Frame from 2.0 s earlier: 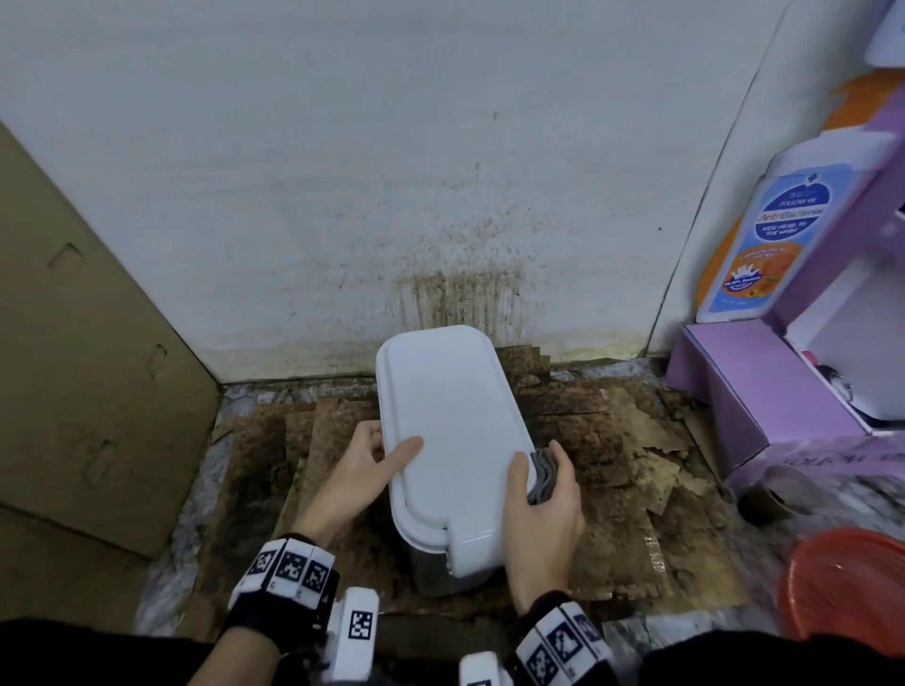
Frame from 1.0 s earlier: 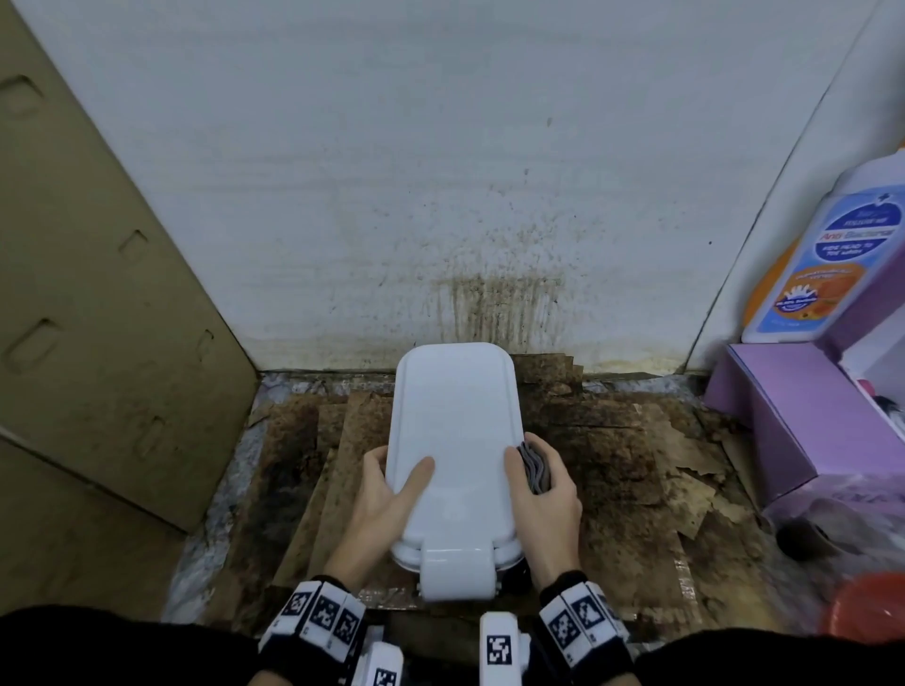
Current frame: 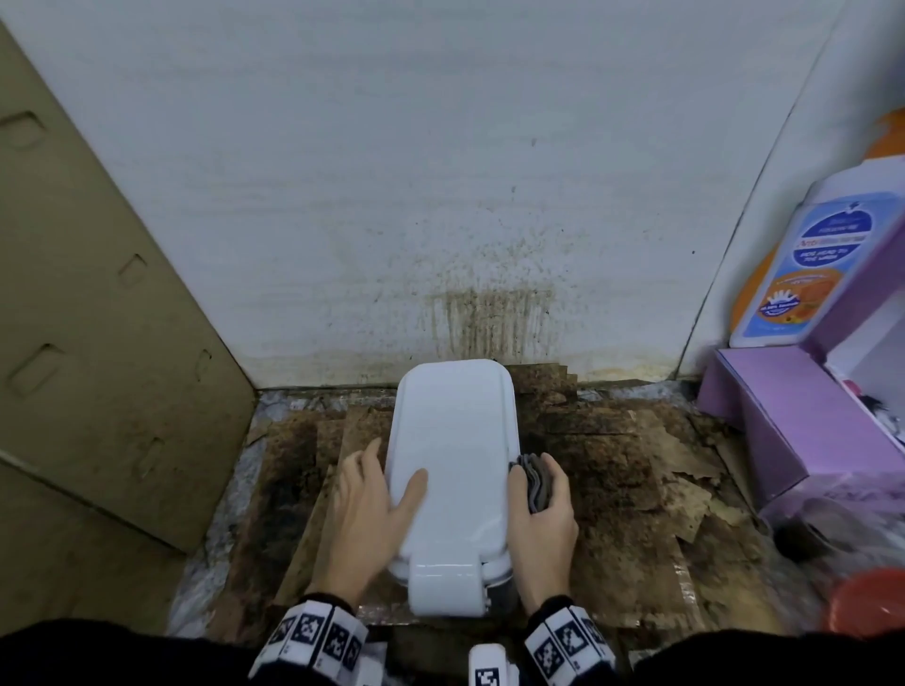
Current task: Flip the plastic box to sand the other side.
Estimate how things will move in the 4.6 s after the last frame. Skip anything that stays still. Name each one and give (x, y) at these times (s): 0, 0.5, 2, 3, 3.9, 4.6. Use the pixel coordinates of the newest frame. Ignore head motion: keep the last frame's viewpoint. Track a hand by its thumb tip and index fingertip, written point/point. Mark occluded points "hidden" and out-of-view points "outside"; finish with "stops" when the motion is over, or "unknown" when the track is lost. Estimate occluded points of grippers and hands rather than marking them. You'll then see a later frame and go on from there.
grey plastic box with white lid: (454, 481) (409, 488) (394, 487) stops
folded grey sandpaper: (534, 481) (488, 492) (471, 531) (455, 515) (447, 481) (481, 494)
left hand: (420, 469)/(378, 437) (435, 466)/(412, 423) (379, 469)/(366, 421) (374, 469)/(364, 421) (379, 474)/(367, 425) (383, 473)/(371, 422)
right hand: (518, 468)/(544, 448) (482, 481)/(484, 461) (473, 529)/(484, 511) (460, 518)/(472, 500) (450, 470)/(464, 449) (482, 484)/(495, 468)

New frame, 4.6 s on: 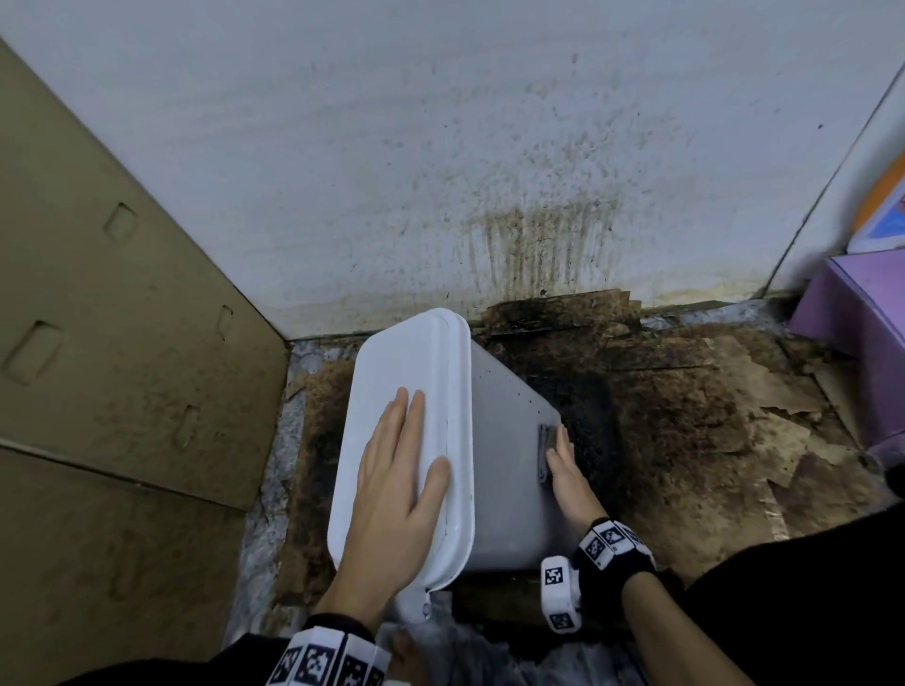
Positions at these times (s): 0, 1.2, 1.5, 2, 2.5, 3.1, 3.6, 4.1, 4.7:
grey plastic box with white lid: (450, 453) (433, 458) (431, 457) (432, 458) (438, 456) (445, 453) (457, 459) (454, 452) (451, 461)
folded grey sandpaper: (546, 451) (516, 404) (465, 372) (536, 411) (481, 424) (547, 490) (473, 489) (564, 511) (467, 498)
left hand: (441, 457)/(418, 393) (418, 458)/(396, 395) (424, 456)/(401, 394) (415, 460)/(395, 397) (414, 461)/(395, 400) (424, 461)/(404, 399) (431, 460)/(411, 397) (444, 457)/(423, 393) (421, 458)/(404, 397)
right hand: (547, 442)/(558, 421) (516, 395)/(526, 371) (467, 363)/(473, 330) (536, 406)/(546, 388) (489, 420)/(498, 387) (551, 495)/(562, 470) (480, 511)/(483, 457) (564, 516)/(570, 494) (472, 524)/(480, 470)

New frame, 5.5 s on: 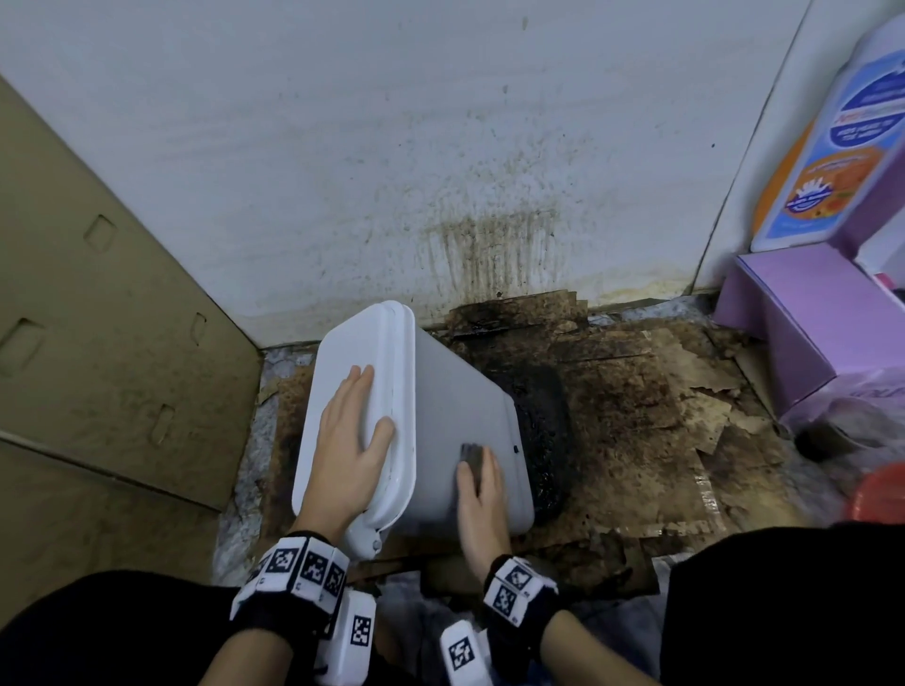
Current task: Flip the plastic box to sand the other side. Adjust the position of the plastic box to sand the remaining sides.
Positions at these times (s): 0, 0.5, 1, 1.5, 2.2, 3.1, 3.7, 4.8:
grey plastic box with white lid: (410, 427) (420, 427) (423, 427) (433, 420) (472, 415) (486, 407) (503, 413) (499, 419)
folded grey sandpaper: (471, 461) (457, 444) (448, 414) (488, 394) (539, 391) (558, 391) (567, 415) (588, 329)
left hand: (385, 414)/(367, 367) (405, 411)/(385, 363) (422, 401)/(406, 359) (468, 399)/(476, 366) (413, 402)/(416, 410) (435, 386)/(434, 403) (447, 375)/(449, 373) (460, 447)/(409, 422)
right hand: (464, 464)/(485, 443) (452, 447)/(463, 417) (465, 394)/(459, 373) (496, 395)/(504, 365) (547, 384)/(549, 361) (563, 387)/(571, 364) (569, 418)/(595, 395) (593, 306)/(576, 301)

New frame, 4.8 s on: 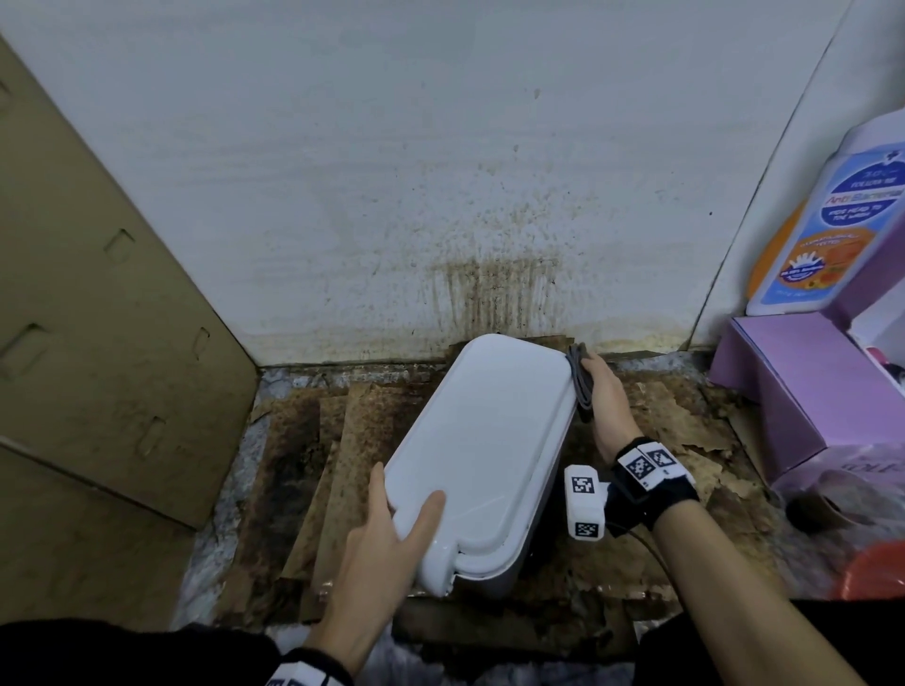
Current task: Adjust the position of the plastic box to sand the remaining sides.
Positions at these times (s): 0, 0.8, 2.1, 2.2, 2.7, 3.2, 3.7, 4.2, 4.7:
grey plastic box with white lid: (484, 464) (483, 448) (478, 448) (475, 449) (472, 455) (408, 446) (383, 447) (377, 448) (367, 452)
folded grey sandpaper: (580, 380) (607, 440) (615, 435) (611, 435) (598, 427) (508, 407) (516, 414) (422, 416) (422, 428)
left hand: (441, 491)/(395, 459) (406, 433)/(366, 411) (382, 410)/(366, 403) (379, 414)/(362, 402) (373, 420)/(335, 393) (465, 383)/(452, 348) (415, 392)/(396, 345) (371, 395)/(357, 348) (351, 398)/(338, 351)
right hand: (586, 359)/(570, 352) (631, 430)/(634, 408) (625, 432)/(618, 416) (623, 432)/(620, 414) (603, 418)/(576, 416) (510, 398)/(509, 377) (527, 392)/(519, 383) (423, 424)/(431, 388) (428, 444)/(435, 405)

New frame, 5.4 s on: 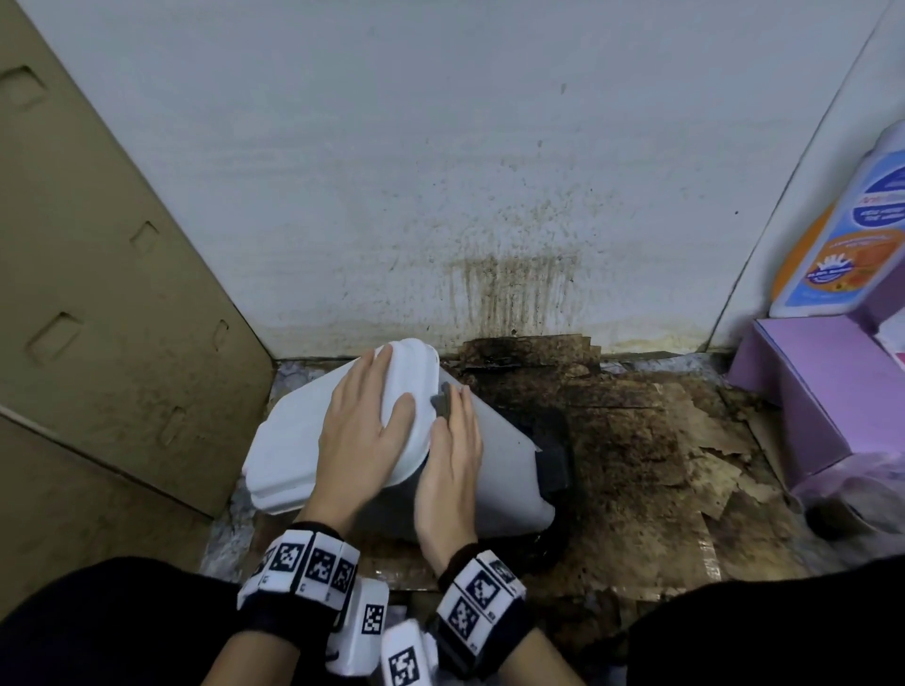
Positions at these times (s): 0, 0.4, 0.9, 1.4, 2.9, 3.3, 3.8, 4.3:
folded grey sandpaper: (443, 403) (510, 449) (446, 396) (519, 436) (487, 408) (471, 396) (519, 451) (444, 436)
left hand: (404, 394)/(385, 346) (396, 400)/(380, 350) (405, 401)/(389, 350) (413, 411)/(396, 356) (429, 411)/(412, 357) (428, 407)/(410, 352) (409, 407)/(395, 352) (398, 398)/(385, 347)
right hand: (443, 422)/(450, 383) (515, 456)/(518, 426) (457, 396)/(459, 363) (526, 436)/(526, 416) (500, 394)/(489, 375) (481, 402)/(479, 369) (528, 452)/(531, 429) (448, 458)/(455, 413)

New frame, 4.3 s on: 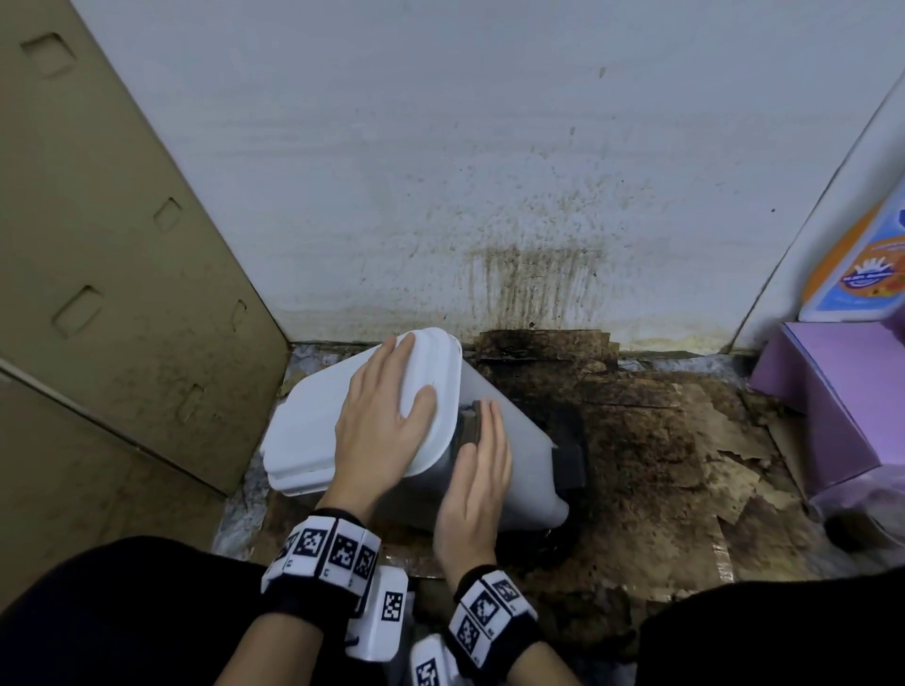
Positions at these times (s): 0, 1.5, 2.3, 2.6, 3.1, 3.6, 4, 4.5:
folded grey sandpaper: (468, 427) (482, 415) (438, 373) (459, 348) (467, 376) (456, 390) (458, 338) (454, 419)
left hand: (425, 386)/(411, 334) (380, 385)/(396, 335) (401, 382)/(414, 337) (417, 386)/(425, 338) (428, 383)/(440, 336) (414, 386)/(423, 339) (425, 382)/(426, 336) (413, 383)/(420, 335)
right hand: (472, 449)/(480, 404) (486, 413)/(496, 383) (429, 375)/(432, 336) (451, 335)/(451, 307) (467, 376)/(475, 334) (456, 385)/(471, 346) (464, 317)/(454, 317) (465, 423)/(472, 381)

